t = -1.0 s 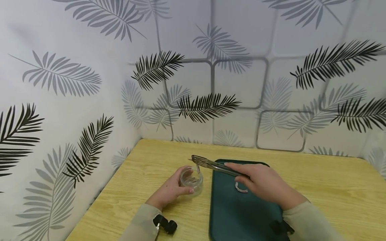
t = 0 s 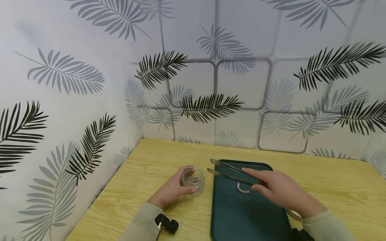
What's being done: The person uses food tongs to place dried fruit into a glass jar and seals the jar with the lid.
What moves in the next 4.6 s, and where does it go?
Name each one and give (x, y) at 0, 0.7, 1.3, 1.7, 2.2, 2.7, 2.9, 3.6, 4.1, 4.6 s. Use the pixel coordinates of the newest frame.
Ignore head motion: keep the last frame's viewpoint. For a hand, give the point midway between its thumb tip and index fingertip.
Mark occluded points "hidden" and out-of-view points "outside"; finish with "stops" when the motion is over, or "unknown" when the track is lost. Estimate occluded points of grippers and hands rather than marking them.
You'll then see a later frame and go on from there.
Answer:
metal food tongs: (240, 174) (267, 190) (273, 195) (273, 196) (269, 192) (259, 187) (255, 185) (233, 180) (229, 179) (237, 180)
curved dried fruit strip: (241, 191) (241, 191) (240, 188) (242, 184) (237, 180) (227, 175) (222, 172) (200, 170) hidden hidden
right hand: (242, 174) (265, 188) (275, 195) (276, 196) (272, 191) (265, 187) (260, 184) (240, 179) (234, 179) (242, 179)

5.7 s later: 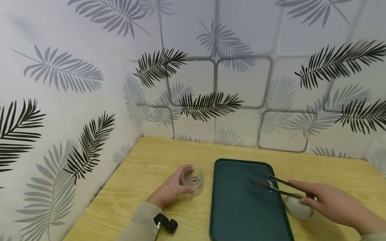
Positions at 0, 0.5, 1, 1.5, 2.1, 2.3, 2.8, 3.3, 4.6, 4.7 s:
metal food tongs: (283, 187) (295, 193) (293, 191) (292, 192) (290, 193) (289, 193) (280, 188) (256, 181) (231, 175) (235, 174)
curved dried fruit strip: (270, 185) (270, 185) (270, 185) (260, 185) (258, 185) (257, 184) (248, 178) (224, 172) hidden hidden
right hand: (284, 187) (296, 190) (295, 189) (295, 192) (293, 192) (291, 192) (282, 189) (260, 182) (236, 175) (239, 174)

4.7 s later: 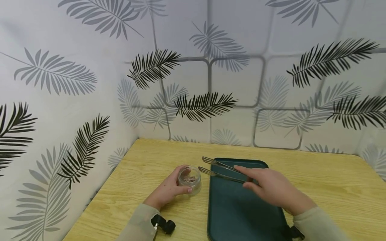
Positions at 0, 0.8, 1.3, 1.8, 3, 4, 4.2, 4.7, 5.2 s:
metal food tongs: (230, 173) (284, 177) (322, 182) (327, 190) (342, 187) stops
round white jar lid: (294, 203) (294, 203) (294, 203) (294, 203) (295, 200) (287, 190) (287, 190) (286, 189) (248, 180)
right hand: (235, 172) (284, 174) (317, 179) (322, 192) (288, 193) (274, 181) (274, 181) (274, 180) (238, 173)

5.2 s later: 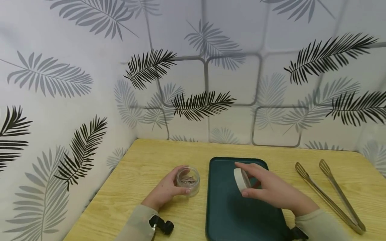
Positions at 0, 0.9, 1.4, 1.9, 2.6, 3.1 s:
round white jar lid: (242, 180) (189, 177) stops
right hand: (235, 172) (187, 173) (183, 175) (185, 174) (185, 171) (191, 175)

